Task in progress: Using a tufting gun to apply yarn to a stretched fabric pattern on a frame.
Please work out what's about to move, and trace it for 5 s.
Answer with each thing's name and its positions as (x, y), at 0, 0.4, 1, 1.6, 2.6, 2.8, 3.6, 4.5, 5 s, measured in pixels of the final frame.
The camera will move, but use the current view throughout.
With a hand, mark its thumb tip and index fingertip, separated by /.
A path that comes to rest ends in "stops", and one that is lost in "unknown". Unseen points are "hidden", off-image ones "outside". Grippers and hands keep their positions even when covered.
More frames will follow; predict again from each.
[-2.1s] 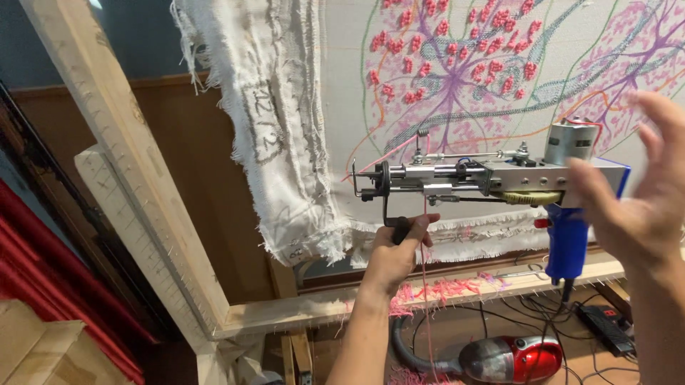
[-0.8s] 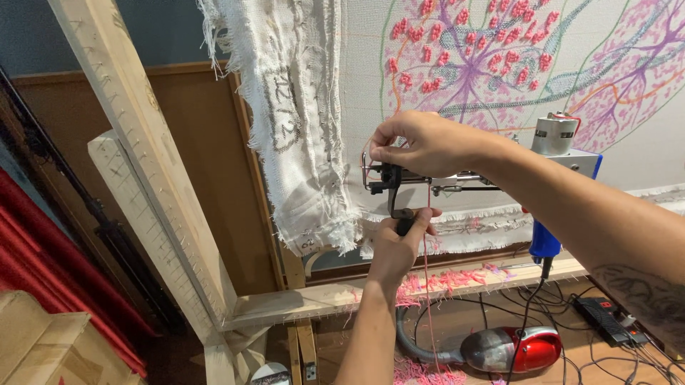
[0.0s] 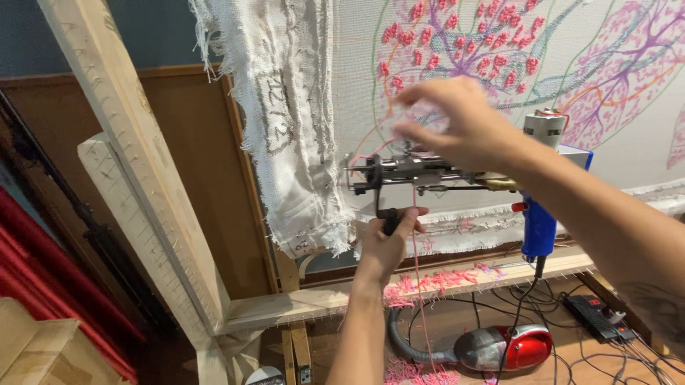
blue and silver tufting gun: (498, 171) (507, 162) (555, 157) (673, 118) (596, 107) (575, 106) (625, 107) (659, 112) (633, 112)
pink yarn strand: (415, 241) (403, 235) (434, 238) (492, 218) (473, 198) (464, 194) (485, 201) (495, 206) (485, 207)
left hand: (416, 209)/(426, 212) (399, 207)/(412, 202) (436, 204)/(449, 203) (507, 159)/(503, 157) (473, 143)/(468, 140) (471, 143)/(464, 139) (495, 145)/(491, 142) (514, 168)/(502, 170) (503, 168)/(491, 169)
right hand: (399, 127)/(397, 107) (621, 148)/(542, 153) (587, 202)/(563, 212) (679, 183)/(664, 178) (587, 167)/(588, 163) (566, 168)/(573, 173) (625, 178)/(610, 162) (656, 185)/(635, 170) (635, 180)/(616, 168)

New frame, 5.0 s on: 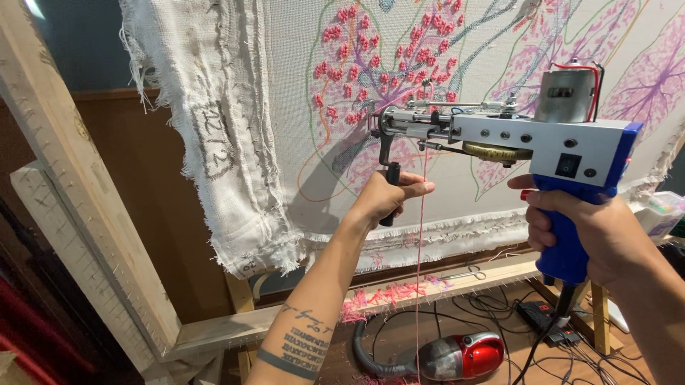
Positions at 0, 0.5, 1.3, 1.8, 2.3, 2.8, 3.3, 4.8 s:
blue and silver tufting gun: (527, 139) (487, 130) (510, 126) (553, 131) (547, 138) (532, 142) (492, 130) (567, 142)
pink yarn strand: (421, 225) (405, 215) (415, 213) (416, 214) (419, 222) (414, 225) (402, 214) (434, 220)
left hand: (432, 189)/(425, 189) (415, 169)/(410, 170) (423, 167)/(423, 159) (438, 163)/(437, 173) (438, 187)/(431, 191) (438, 187)/(429, 192) (419, 169)/(415, 172) (453, 170)/(451, 174)
right hand: (530, 198)/(517, 187) (482, 191)/(480, 184) (505, 187)/(499, 175) (553, 197)/(541, 182) (553, 205)/(537, 190) (535, 202)/(522, 191) (490, 193)/(487, 183) (567, 214)/(548, 189)

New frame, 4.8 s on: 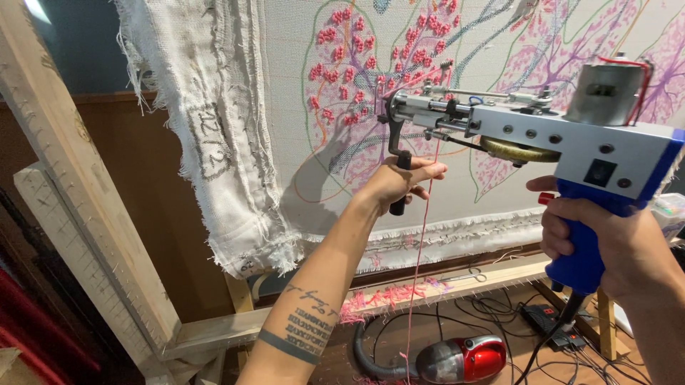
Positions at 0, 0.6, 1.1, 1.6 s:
blue and silver tufting gun: (554, 139) (524, 141) (500, 131) (481, 129)
pink yarn strand: (425, 219) (418, 226) (409, 217) (403, 213)
left hand: (442, 168)/(442, 173) (434, 191)/(429, 190) (422, 175)/(419, 175) (413, 166)/(409, 167)
right hand: (554, 212)/(536, 187) (530, 203)/(516, 191) (501, 192)/(492, 178) (471, 192)/(470, 183)

